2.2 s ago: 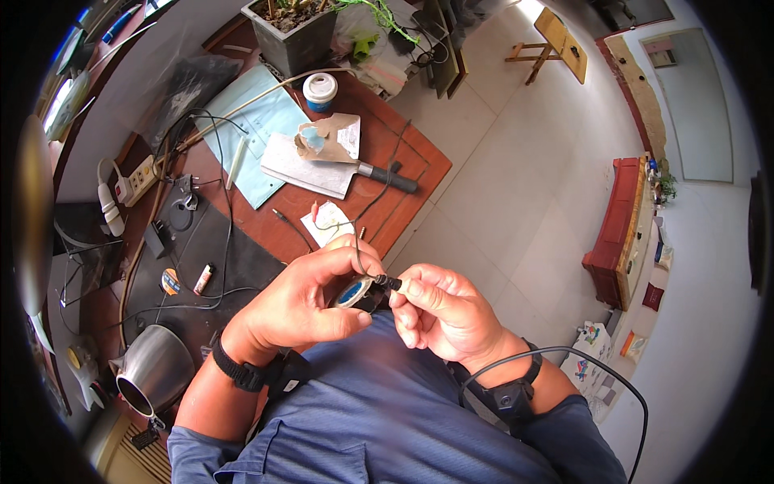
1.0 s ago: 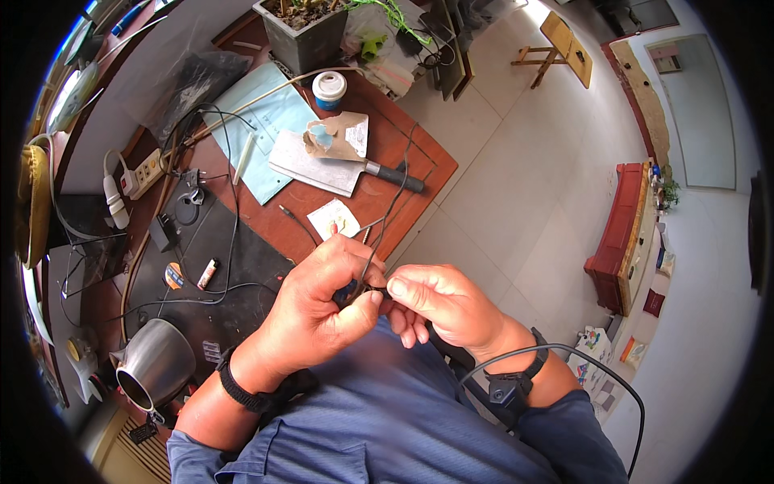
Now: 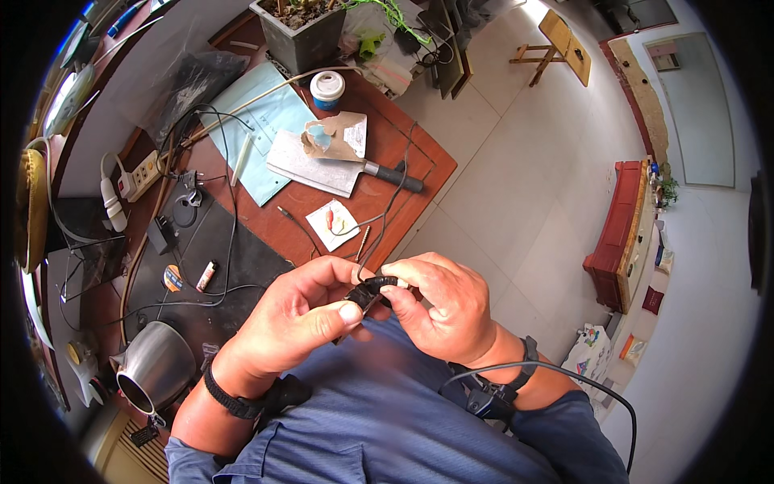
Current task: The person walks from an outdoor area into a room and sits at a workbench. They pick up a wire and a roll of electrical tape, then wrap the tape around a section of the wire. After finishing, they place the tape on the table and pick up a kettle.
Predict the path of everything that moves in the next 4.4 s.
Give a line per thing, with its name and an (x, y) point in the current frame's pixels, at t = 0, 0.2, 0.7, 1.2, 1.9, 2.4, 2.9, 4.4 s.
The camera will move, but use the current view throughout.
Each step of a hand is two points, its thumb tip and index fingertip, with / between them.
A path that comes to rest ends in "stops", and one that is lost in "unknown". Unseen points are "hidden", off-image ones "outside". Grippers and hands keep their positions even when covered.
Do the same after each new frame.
roll of black electrical tape: (359, 299) (358, 303) (383, 318) (412, 292) (456, 270) (445, 269) (421, 287) (420, 273)
thin black wire with plug and clips: (385, 281) (383, 281) (409, 296) (438, 307) (472, 292) (464, 288) (446, 291) (452, 288)
left hand: (361, 308)/(371, 281) (359, 311)/(370, 277) (378, 287)/(383, 273) (409, 324)/(410, 260) (446, 327)/(448, 297) (453, 306)/(451, 228) (438, 309)/(436, 256) (423, 300)/(437, 294)
right hand: (386, 286)/(390, 274) (387, 288)/(388, 271) (409, 305)/(407, 283) (436, 312)/(441, 300) (485, 286)/(474, 293) (481, 281)/(468, 287) (456, 302)/(456, 281) (452, 304)/(457, 289)

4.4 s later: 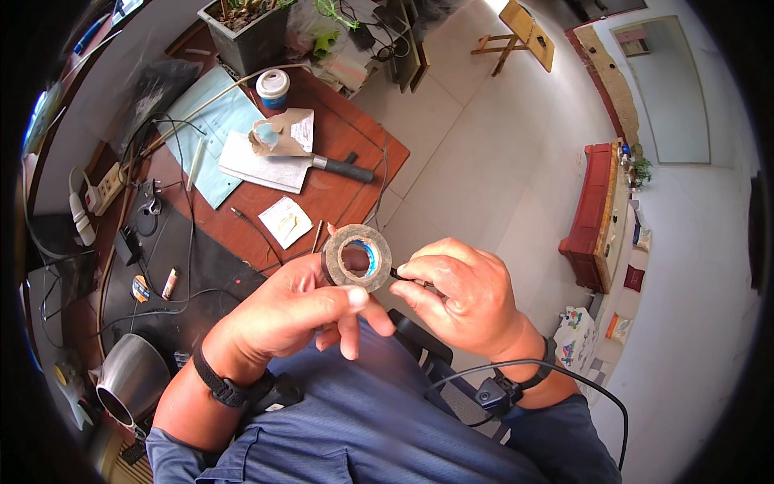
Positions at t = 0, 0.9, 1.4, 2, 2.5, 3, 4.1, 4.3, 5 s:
roll of black electrical tape: (357, 258) (393, 259) (384, 246) (364, 263) (358, 278) (357, 288) (348, 283) (355, 280) (374, 232)
thin black wire with plug and clips: (397, 273) (398, 267) (405, 262) (396, 264) (391, 263) (386, 268) (378, 271) (381, 271) (384, 268)
left hand: (359, 285)/(380, 279) (382, 296)/(368, 292) (381, 274)/(371, 217) (388, 298)/(364, 239) (378, 308)/(366, 252) (380, 320)/(366, 266) (370, 302)/(356, 270) (364, 292)/(352, 275) (355, 281)/(357, 274)
right hand: (398, 291)/(402, 273) (410, 275)/(406, 254) (413, 257)/(398, 255) (406, 271)/(404, 259) (402, 262)/(401, 257) (388, 271)/(390, 269) (386, 276)/(379, 263) (384, 284)/(383, 262) (390, 267)/(391, 249)

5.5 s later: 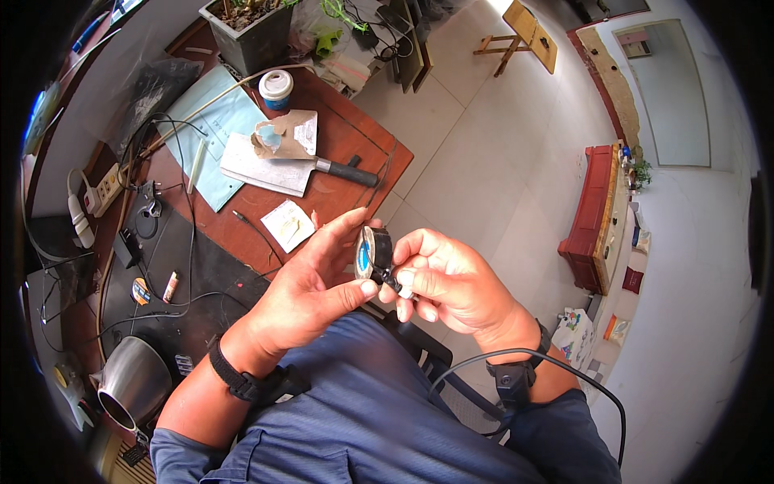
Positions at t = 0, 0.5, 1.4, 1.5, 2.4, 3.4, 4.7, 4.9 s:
roll of black electrical tape: (374, 253) (348, 270) (343, 280) (343, 280) (378, 229) (381, 235) (357, 251) (360, 260)
thin black wire with plug and clips: (392, 282) (377, 277) (371, 268) (371, 268) (384, 276) (394, 275) (383, 262) (391, 262)
left hand: (376, 287)/(365, 215) (363, 289)/(342, 237) (353, 293)/(329, 290) (353, 293)/(329, 292) (355, 271)/(368, 243) (368, 270)/(360, 236) (371, 294)/(347, 273) (375, 296)/(348, 278)
right hand: (401, 269)/(393, 257) (384, 289)/(381, 264) (384, 277)/(378, 263) (384, 277)/(378, 263) (392, 269)/(378, 270) (403, 263)/(395, 275) (389, 272)/(395, 261) (394, 263)/(400, 257)

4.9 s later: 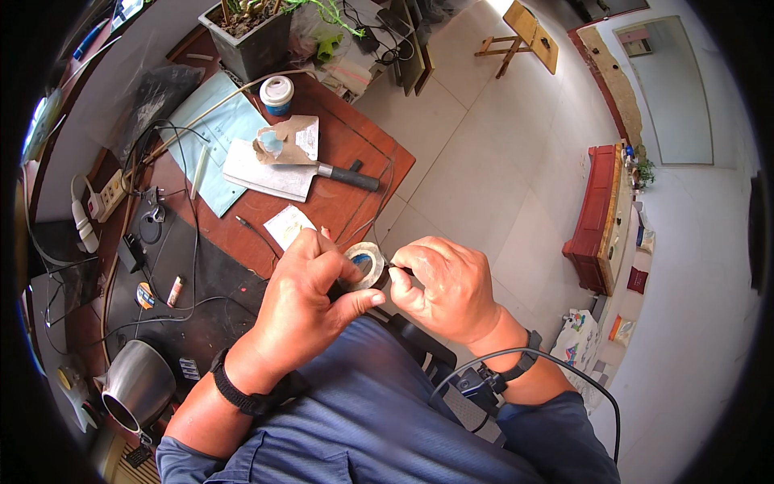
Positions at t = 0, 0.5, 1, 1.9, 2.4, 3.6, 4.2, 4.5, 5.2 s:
roll of black electrical tape: (362, 265) (361, 281) (349, 291) (336, 299) (318, 290) hidden hidden hidden hidden
thin black wire with plug and clips: (392, 266) (389, 271) (382, 275) (372, 281) (350, 278) (346, 267) (328, 270) (323, 270) (326, 259)
left hand: (377, 300)/(349, 282) (374, 311)/(348, 293) (365, 314)/(353, 265) (353, 322)/(359, 283) (335, 300)/(336, 279) (336, 269)/(338, 277) (253, 281)/(252, 290) (240, 299)/(241, 307) (239, 296)/(235, 298)
right hand: (395, 268)/(400, 261) (392, 274)/(391, 265) (392, 274)/(386, 269) (378, 281)/(379, 280) (351, 283)/(356, 278) (341, 271)/(346, 273) (334, 258)/(324, 269) (329, 256)/(324, 261) (324, 238)/(322, 250)

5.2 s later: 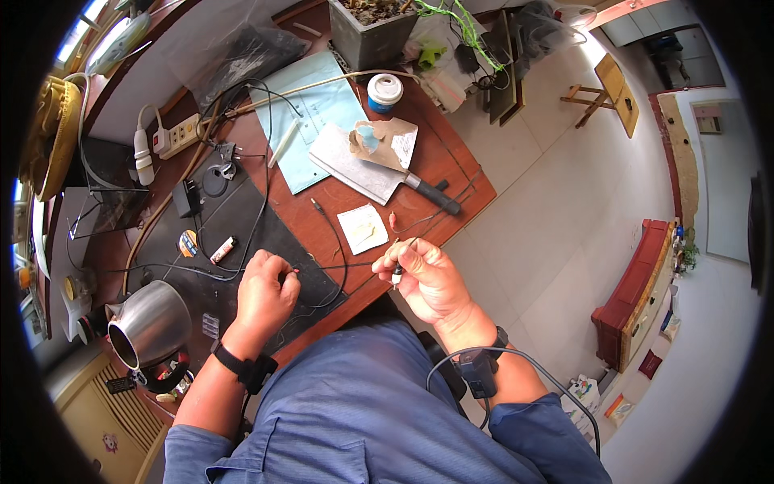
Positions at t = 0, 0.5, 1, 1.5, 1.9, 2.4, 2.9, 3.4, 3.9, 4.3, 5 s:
thin black wire with plug and clips: (398, 270) (404, 261) (400, 264) (414, 277) (408, 271) (398, 240) (395, 234) (379, 236) stops
left hand: (290, 275)/(286, 276) (303, 250)/(296, 249) (298, 243)/(288, 241) (306, 245)/(292, 239) (302, 245)/(295, 240) (331, 257)/(333, 252) (381, 248)/(385, 253) (373, 242)/(376, 246) (371, 243)/(369, 243) (370, 242)/(371, 248) (368, 241)/(374, 253)
right hand: (402, 250)/(396, 260) (418, 244)/(396, 252) (414, 249)/(396, 251) (421, 259)/(416, 269) (417, 255)/(409, 260) (405, 228)/(396, 234) (406, 222)/(391, 224) (388, 231)/(380, 227) stops

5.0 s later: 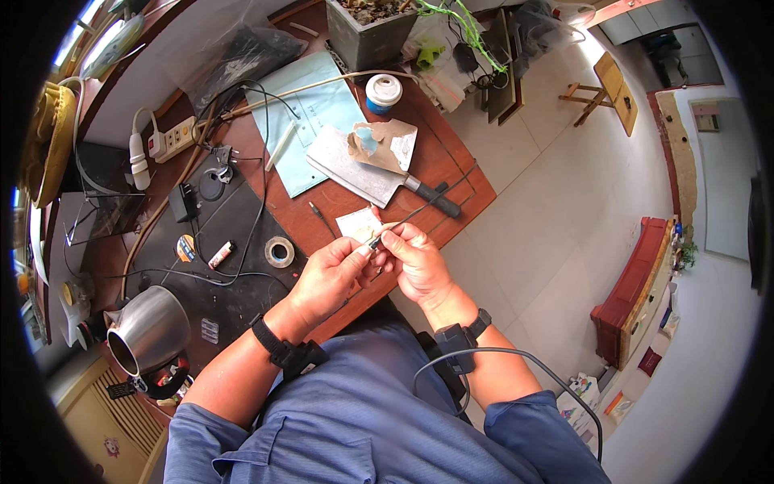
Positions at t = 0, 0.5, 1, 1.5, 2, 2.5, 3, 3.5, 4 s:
thin black wire with plug and clips: (376, 242) (377, 245) (378, 247) (378, 246) (378, 245) (377, 236) (370, 224) (393, 218) (407, 209)
left hand: (367, 246)/(374, 257) (366, 246)/(380, 260) (371, 252)/(375, 261) (372, 257)/(370, 260) (369, 258)/(360, 254) (369, 253)/(358, 245) (299, 299)/(294, 295) (269, 329)/(266, 323) (226, 379)/(231, 373)
right hand: (387, 235)/(374, 231) (389, 232)/(374, 235) (383, 242)/(374, 244) (379, 252)/(370, 249) (387, 252)/(380, 247) (384, 244)/(377, 232) (375, 229)/(369, 220) (398, 225)/(393, 216) (408, 213)/(404, 206)

